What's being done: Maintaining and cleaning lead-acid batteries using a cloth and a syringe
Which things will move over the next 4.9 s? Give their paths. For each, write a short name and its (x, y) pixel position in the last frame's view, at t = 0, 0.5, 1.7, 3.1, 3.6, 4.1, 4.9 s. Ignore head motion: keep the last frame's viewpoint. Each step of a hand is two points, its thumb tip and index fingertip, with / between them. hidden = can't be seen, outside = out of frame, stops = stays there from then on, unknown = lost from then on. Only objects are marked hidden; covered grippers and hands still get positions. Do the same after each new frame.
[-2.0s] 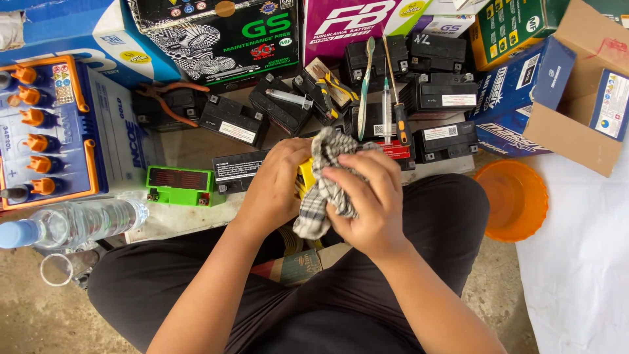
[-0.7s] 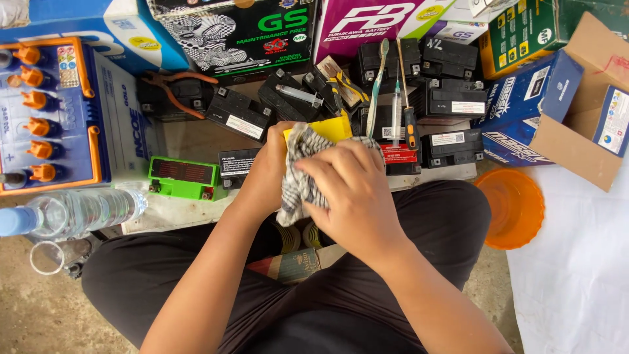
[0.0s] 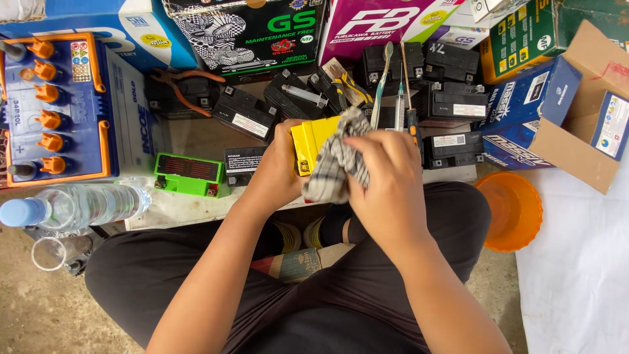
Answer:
small yellow battery: (316, 145) (323, 137) (300, 131) (318, 132) (302, 129) (311, 156) (311, 147)
checkered cloth: (338, 160) (315, 169) (306, 143) (318, 157) (316, 139) (317, 117) (295, 140)
left hand: (327, 176)/(302, 132) (319, 162)/(300, 130) (325, 168)/(301, 128) (325, 163)/(299, 128) (324, 171)/(302, 131) (329, 174)/(302, 129) (328, 163)/(306, 137)
right hand: (351, 166)/(346, 144) (326, 171)/(315, 154) (323, 147)/(316, 125) (336, 161)/(315, 141) (330, 142)/(317, 127) (331, 128)/(322, 109) (307, 152)/(293, 133)

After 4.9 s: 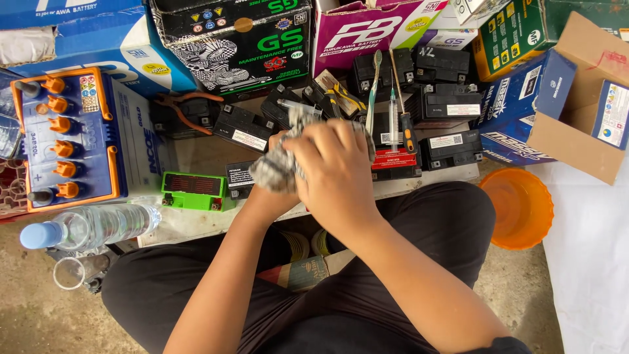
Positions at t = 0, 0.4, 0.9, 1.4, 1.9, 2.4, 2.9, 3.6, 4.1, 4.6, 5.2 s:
small yellow battery: (308, 158) (308, 154) (319, 145) (297, 141) (303, 170) (305, 158) (320, 143) (322, 142) (319, 139) (306, 176) hidden
checkered cloth: (290, 152) (327, 147) (313, 182) (305, 151) (301, 131) (324, 147) (318, 180) (305, 177) (294, 179) (303, 134) (317, 160)
left hand: (325, 172)/(302, 148) (329, 184)/(299, 136) (319, 179)/(298, 137) (314, 170)/(299, 138) (320, 179)/(302, 137) (327, 185)/(299, 141) (322, 187)/(295, 136) (330, 184)/(299, 135) (304, 179)/(282, 145) (302, 181)/(280, 147) unknown
right hand: (302, 163)/(287, 145) (339, 151)/(330, 133) (338, 185)/(318, 171) (319, 159)/(309, 136) (316, 143)/(308, 117) (340, 154)/(331, 132) (345, 190)/(329, 168) (333, 179)/(317, 163) (315, 187)/(293, 169) (318, 138)/(312, 116) (346, 163)/(328, 147)

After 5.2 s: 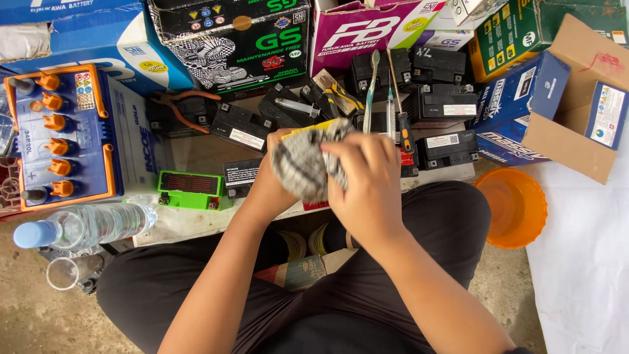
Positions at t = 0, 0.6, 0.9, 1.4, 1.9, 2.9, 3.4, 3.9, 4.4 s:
checkered cloth: (311, 161) (299, 176) (298, 137) (305, 158) (284, 170) (293, 135) (305, 160) (285, 158) (299, 142)
right hand: (339, 164)/(322, 149) (324, 188)/(297, 172) (318, 136)/(303, 118) (337, 163)/(318, 148) (300, 182)/(279, 165) (315, 135)/(306, 116) (333, 167)/(319, 153) (304, 170)/(277, 155) (298, 135)/(301, 123)

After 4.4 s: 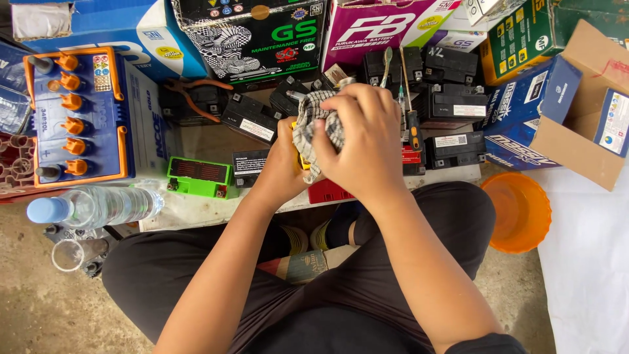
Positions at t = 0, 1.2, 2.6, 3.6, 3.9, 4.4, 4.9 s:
small yellow battery: (303, 149) (323, 134) (325, 128) (312, 144) (299, 144) (311, 146) (324, 136)
checkered cloth: (319, 129) (346, 153) (335, 148) (336, 131) (327, 120) (334, 122) (344, 157)
right hand: (319, 121)/(323, 110) (329, 170)/(312, 159) (311, 166)/(302, 162) (334, 135)/(321, 133) (310, 131)/(299, 129) (328, 127)/(317, 125) (332, 167)/(317, 165)

